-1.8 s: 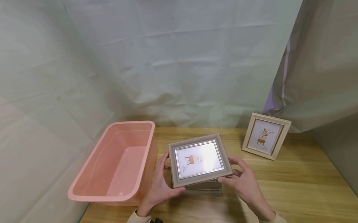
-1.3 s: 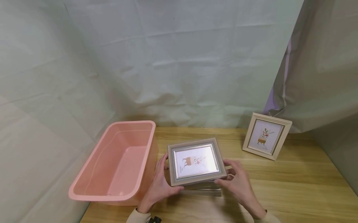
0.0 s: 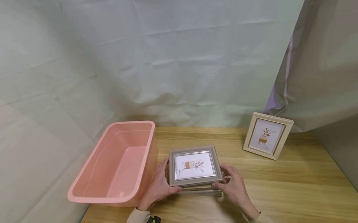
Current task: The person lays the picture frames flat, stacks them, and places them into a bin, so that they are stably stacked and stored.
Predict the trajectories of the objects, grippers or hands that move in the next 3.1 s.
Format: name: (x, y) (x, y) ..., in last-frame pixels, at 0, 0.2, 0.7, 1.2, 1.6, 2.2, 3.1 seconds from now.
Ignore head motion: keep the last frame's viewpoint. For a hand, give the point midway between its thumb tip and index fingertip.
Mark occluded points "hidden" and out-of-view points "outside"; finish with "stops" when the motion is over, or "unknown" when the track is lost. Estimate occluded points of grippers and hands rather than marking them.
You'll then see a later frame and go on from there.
right hand: (210, 176) (210, 176) (210, 177) (221, 175) (245, 166) (285, 138) (281, 126)

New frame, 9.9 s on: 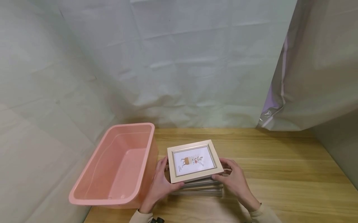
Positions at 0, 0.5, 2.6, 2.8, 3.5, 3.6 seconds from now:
left hand: (171, 169) (171, 169) (79, 200) (83, 201) (87, 198) (87, 198)

